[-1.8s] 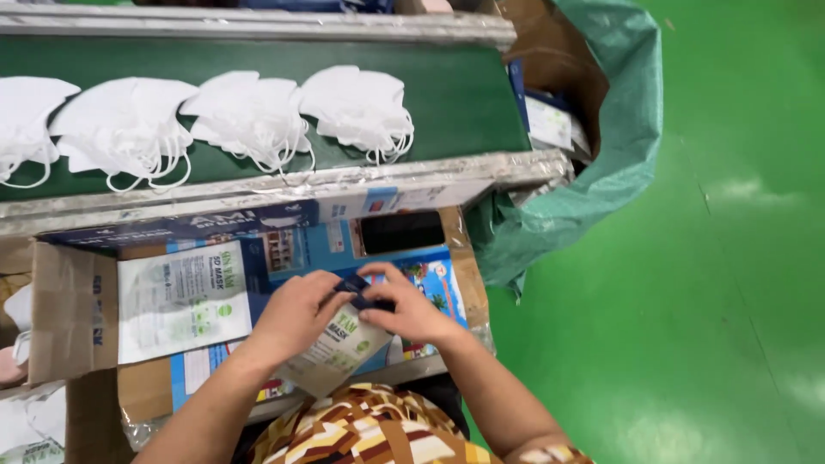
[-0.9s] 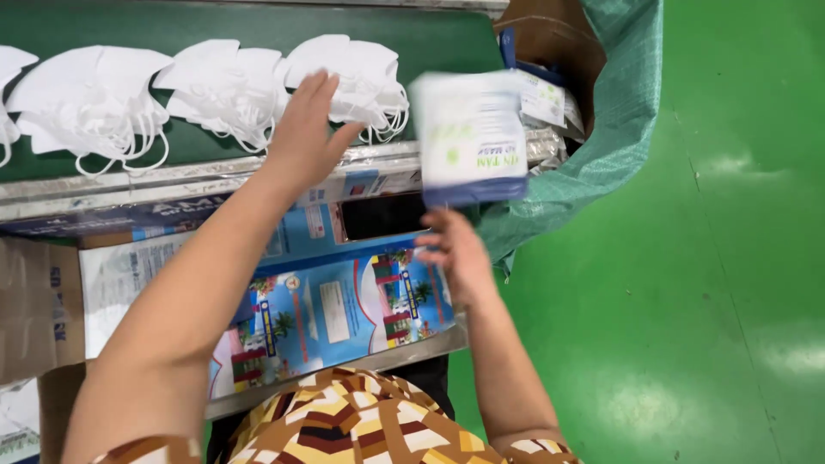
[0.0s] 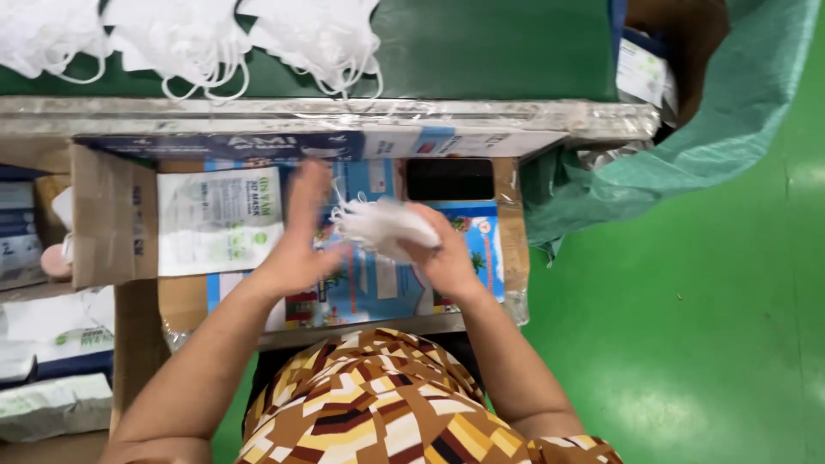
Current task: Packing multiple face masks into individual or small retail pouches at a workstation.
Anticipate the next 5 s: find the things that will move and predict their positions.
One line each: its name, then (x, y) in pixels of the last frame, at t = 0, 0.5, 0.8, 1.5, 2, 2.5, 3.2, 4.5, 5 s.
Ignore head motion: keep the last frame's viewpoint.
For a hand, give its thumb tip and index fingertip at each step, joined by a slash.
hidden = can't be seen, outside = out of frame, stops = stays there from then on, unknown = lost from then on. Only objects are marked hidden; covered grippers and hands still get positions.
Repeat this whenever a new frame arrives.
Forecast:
white and blue mask pouch: (226, 219) (226, 219) (226, 219) (226, 219) (224, 221) (284, 202) (336, 281) (644, 73) (644, 73)
stack of white face masks: (384, 227) (375, 245) (371, 236) (379, 240) (385, 224) (365, 239) hidden hidden hidden
stack of white face masks: (313, 34) (313, 34) (313, 34) (313, 34) (313, 34) (313, 34) (313, 34) (444, 25) (409, 194)
left hand: (339, 234)/(313, 164) (351, 257)/(376, 203) (360, 249)/(372, 195) (342, 244)/(353, 201) (304, 231)/(299, 217) (333, 237)/(324, 235) (359, 246)/(349, 236) (452, 64)/(441, 16) (380, 212)/(384, 172)
right hand: (400, 239)/(409, 200) (370, 259)/(383, 214) (372, 254)/(387, 210) (395, 248)/(396, 239) (405, 237)/(408, 221) (369, 244)/(373, 225) (371, 266)/(362, 256) (461, 230)/(452, 217) (439, 204)/(441, 181)

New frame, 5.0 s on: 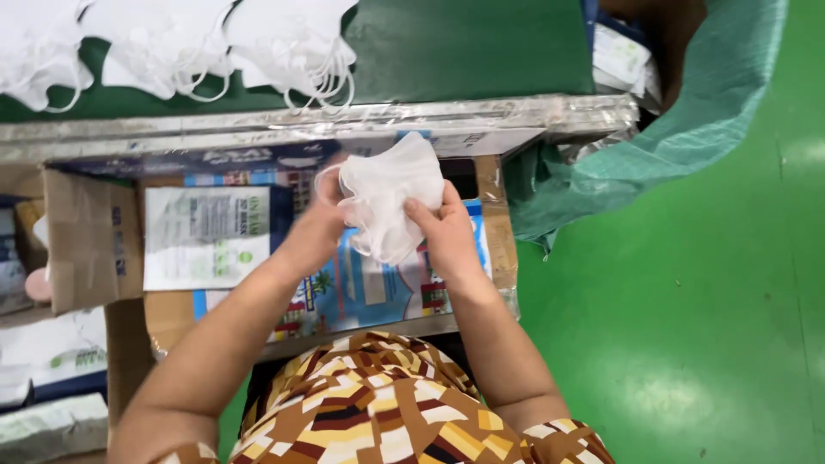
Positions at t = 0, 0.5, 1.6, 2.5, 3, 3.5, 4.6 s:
white and blue mask pouch: (215, 236) (215, 236) (202, 232) (311, 285) (324, 268) (331, 293) (355, 273)
stack of white face masks: (391, 196) (370, 242) (362, 237) (355, 243) hidden hidden hidden
left hand: (362, 216)/(364, 176) (358, 257)/(371, 202) (279, 235)/(270, 214) (325, 236)/(320, 220) (322, 223)/(318, 221) (345, 256)/(342, 247) (352, 252)/(356, 240)
right hand: (421, 205)/(422, 181) (365, 259)/(367, 226) (378, 260)/(371, 227) (353, 278)/(346, 264) (363, 262)/(358, 251) (365, 255)/(359, 250) (375, 248)/(370, 239)

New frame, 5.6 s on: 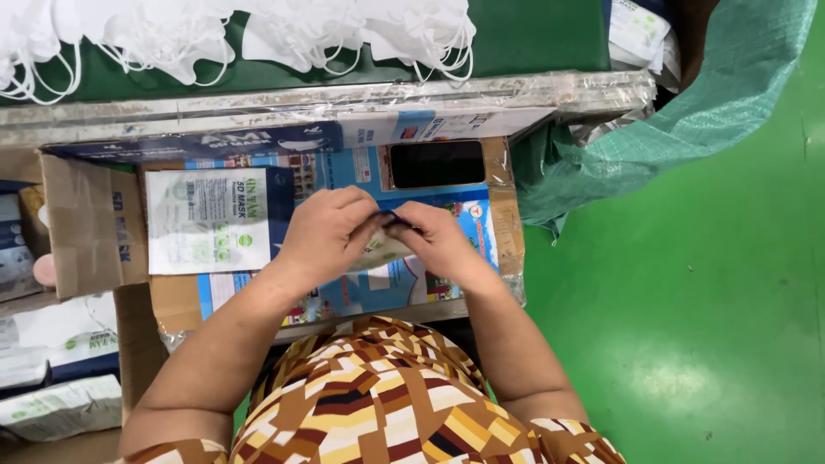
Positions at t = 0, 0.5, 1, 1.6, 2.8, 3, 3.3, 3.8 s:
white and blue mask pouch: (383, 245) (554, 75) (572, 36) stops
white and blue mask pouch: (217, 219) (217, 219) (217, 219) (217, 219) (212, 214) (215, 205) (290, 204) (325, 261)
stack of white face masks: (415, 28) (415, 28) (444, 64) (374, 232) (368, 222) (331, 261) (368, 220) (363, 227)
left hand: (378, 220)/(376, 214) (438, 59)/(422, 10) (409, 94)/(412, 63) (364, 256)/(370, 185) (286, 208)/(276, 198) (296, 212)/(288, 212) (335, 238)/(323, 236) (331, 212)/(329, 204)
right hand: (396, 231)/(392, 225) (544, 161)/(524, 153) (497, 189)/(496, 156) (372, 245)/(382, 201) (398, 236)/(388, 217) (358, 261)/(355, 231) (359, 216)/(367, 205) (367, 248)/(361, 235)

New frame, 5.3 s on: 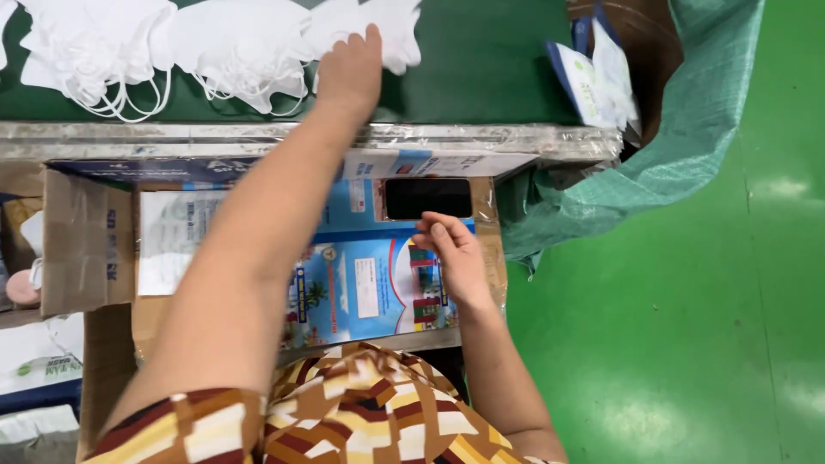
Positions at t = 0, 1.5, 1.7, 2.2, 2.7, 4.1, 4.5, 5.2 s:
white and blue mask pouch: (178, 238) (195, 234) (200, 231) (246, 223) (275, 297) (439, 111) (494, 102) (494, 102)
stack of white face masks: (371, 31) (438, 306) (385, 245) (323, 267) (353, 254) hidden hidden hidden
stack of white face masks: (242, 49) (242, 49) (242, 49) (242, 49) (242, 49) (242, 49) (331, 103) (337, 265)
left hand: (370, 71)/(363, 25) (289, 240)/(280, 212) (282, 236)/(276, 215) (301, 241)/(300, 237) (323, 242)/(316, 223) (343, 96)/(301, 37) (328, 102)/(330, 84) (347, 277)/(360, 211)
right hand: (441, 224)/(430, 214) (399, 262)/(388, 256) (394, 244)/(392, 228) (339, 271)/(340, 251) (346, 281)/(342, 268) (439, 210)/(425, 195) (441, 217)/(435, 195) (364, 272)/(365, 239)

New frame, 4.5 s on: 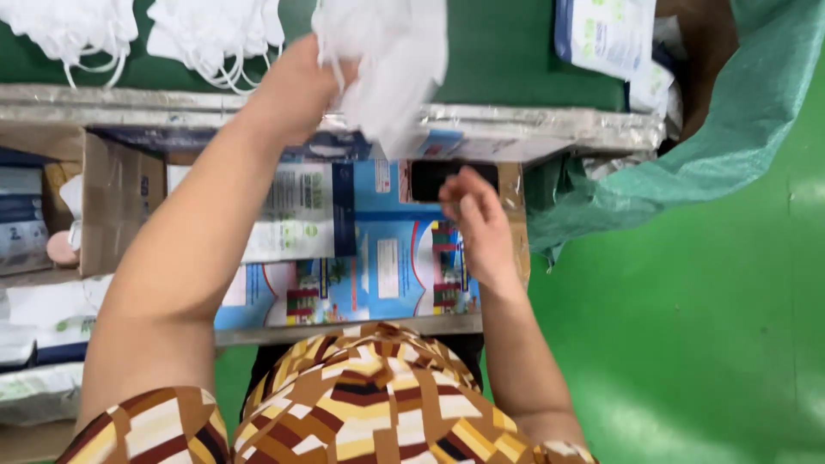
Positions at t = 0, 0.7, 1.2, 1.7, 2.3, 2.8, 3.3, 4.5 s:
white and blue mask pouch: (299, 210) (299, 210) (269, 201) (287, 200) (310, 199) (351, 259) (355, 247) (658, 70)
stack of white face masks: (384, 64) (378, 238) (413, 255) (387, 223) (362, 238) (385, 223) hidden hidden
stack of white face masks: (213, 31) (213, 31) (213, 31) (213, 31) (213, 31) (213, 31) (213, 31) (392, 44)
left hand: (359, 73)/(361, 54) (367, 255)/(385, 189) (341, 213)/(340, 182) (348, 221)/(344, 208) (362, 230)/(351, 225) (361, 210)/(354, 195) (364, 207)/(354, 208) (366, 37)/(373, 19)
right hand: (468, 199)/(462, 176) (384, 252)/(387, 218) (430, 250)/(418, 233) (404, 241)/(409, 210) (377, 241)/(382, 219) (383, 255)/(376, 244) (384, 254)/(381, 243) (480, 206)/(471, 189)

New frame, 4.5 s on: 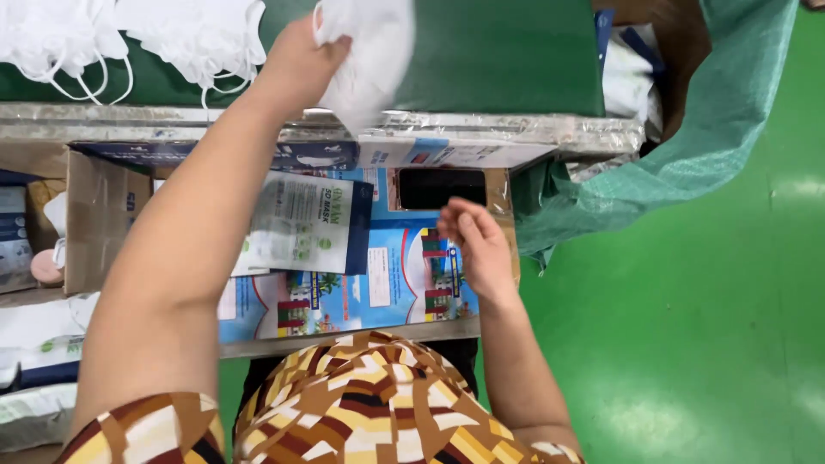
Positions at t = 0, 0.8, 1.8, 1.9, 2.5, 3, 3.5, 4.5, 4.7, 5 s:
white and blue mask pouch: (309, 223) (309, 223) (309, 223) (309, 223) (290, 216) (326, 211) (347, 276) (371, 246) (534, 84) (623, 64)
white and blue mask pouch: hidden hidden hidden hidden hidden hidden (346, 188) (346, 188) (346, 188) (311, 245)
stack of white face masks: (367, 58) (384, 246) (390, 239) (392, 252) (397, 228) (386, 242) (381, 240) hidden hidden hidden
stack of white face masks: (193, 36) (193, 36) (193, 36) (193, 36) (193, 36) (193, 36) (193, 36) (193, 36) (193, 36) (352, 36)
left hand: (347, 52)/(353, 35) (355, 244)/(376, 217) (376, 251)/(398, 215) (377, 252)/(399, 219) (344, 220)/(341, 208) (364, 247)/(354, 245) (354, 220)/(344, 214) (360, 205)/(352, 187) (364, 86)/(325, 28) (350, 57)/(340, 22)
right hand: (465, 212)/(456, 196) (378, 264)/(395, 221) (380, 256)/(387, 231) (383, 256)/(385, 236) (415, 248)/(414, 231) (383, 239)/(390, 225) (381, 260)/(374, 245) (427, 231)/(423, 227) (474, 195)/(469, 178) (362, 242)/(367, 213)

